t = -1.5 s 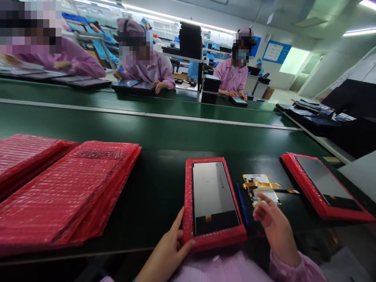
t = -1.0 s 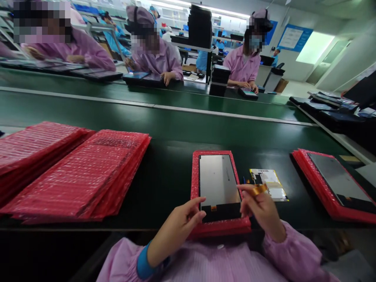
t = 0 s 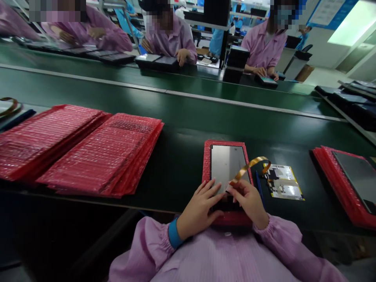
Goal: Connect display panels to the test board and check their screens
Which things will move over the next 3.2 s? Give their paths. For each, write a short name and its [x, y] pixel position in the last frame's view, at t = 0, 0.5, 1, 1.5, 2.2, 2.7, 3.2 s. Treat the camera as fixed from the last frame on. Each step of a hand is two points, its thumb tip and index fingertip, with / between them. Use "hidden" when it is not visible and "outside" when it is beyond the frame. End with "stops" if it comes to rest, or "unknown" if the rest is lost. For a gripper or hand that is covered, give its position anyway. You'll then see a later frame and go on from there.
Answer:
orange flex ribbon cable: [246, 168] [238, 167] [236, 168] [237, 173] [236, 171] [237, 164] hidden
left hand: [220, 212]/[227, 195] [219, 212]/[223, 208] [220, 211]/[224, 207] [220, 209]/[225, 205] [219, 210]/[220, 188] [215, 214]/[215, 176] [214, 208]/[217, 180]
right hand: [229, 187]/[229, 187] [226, 191]/[229, 197] [225, 193]/[223, 195] [224, 194]/[221, 194] [234, 193]/[229, 188] [241, 204]/[239, 182] unknown

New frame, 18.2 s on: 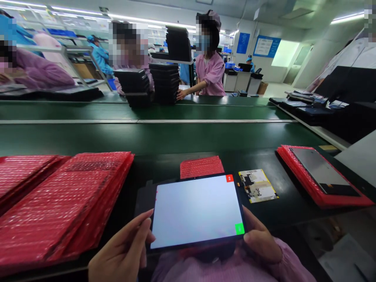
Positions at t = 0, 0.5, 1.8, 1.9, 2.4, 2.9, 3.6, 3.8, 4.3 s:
clear protective film: [191, 211] [193, 212] [197, 213] [199, 213] hidden hidden hidden hidden hidden
left hand: [152, 221]/[149, 210] [153, 221]/[151, 211] [160, 216]/[154, 206] [162, 213]/[153, 201] [166, 205]/[168, 197] [167, 204]/[166, 197] [169, 205]/[167, 196] [165, 206]/[165, 196] [189, 216]/[188, 199]
right hand: [244, 243]/[237, 204] [245, 245]/[237, 206] [245, 246]/[235, 207] [246, 247]/[236, 208] [207, 226]/[192, 217] [261, 179]/[253, 175] [260, 181]/[250, 174] [258, 183]/[251, 176] unknown

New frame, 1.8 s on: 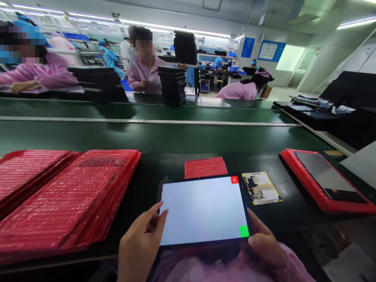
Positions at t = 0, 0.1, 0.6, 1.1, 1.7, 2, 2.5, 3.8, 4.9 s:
tablet display panel: [203, 211] [204, 211] [201, 204] [200, 206] [201, 206] [203, 206] hidden [217, 190] [217, 190]
orange flex ribbon cable: hidden hidden [236, 186] [236, 186] [236, 186] [237, 188] hidden [222, 175] [220, 173]
blue pry tool: hidden hidden [242, 205] [242, 205] [242, 205] [242, 205] hidden [241, 203] [234, 206]
left hand: [167, 211]/[160, 202] [168, 209]/[159, 198] [171, 202]/[172, 195] [172, 201]/[170, 195] [174, 202]/[172, 194] [171, 202]/[170, 194] [192, 214]/[192, 198] [209, 185]/[213, 177] [209, 181]/[211, 175]
right hand: [248, 245]/[239, 207] [249, 246]/[239, 208] [211, 225]/[196, 214] [264, 182]/[256, 177] [263, 183]/[253, 176] [262, 185]/[254, 178] unknown

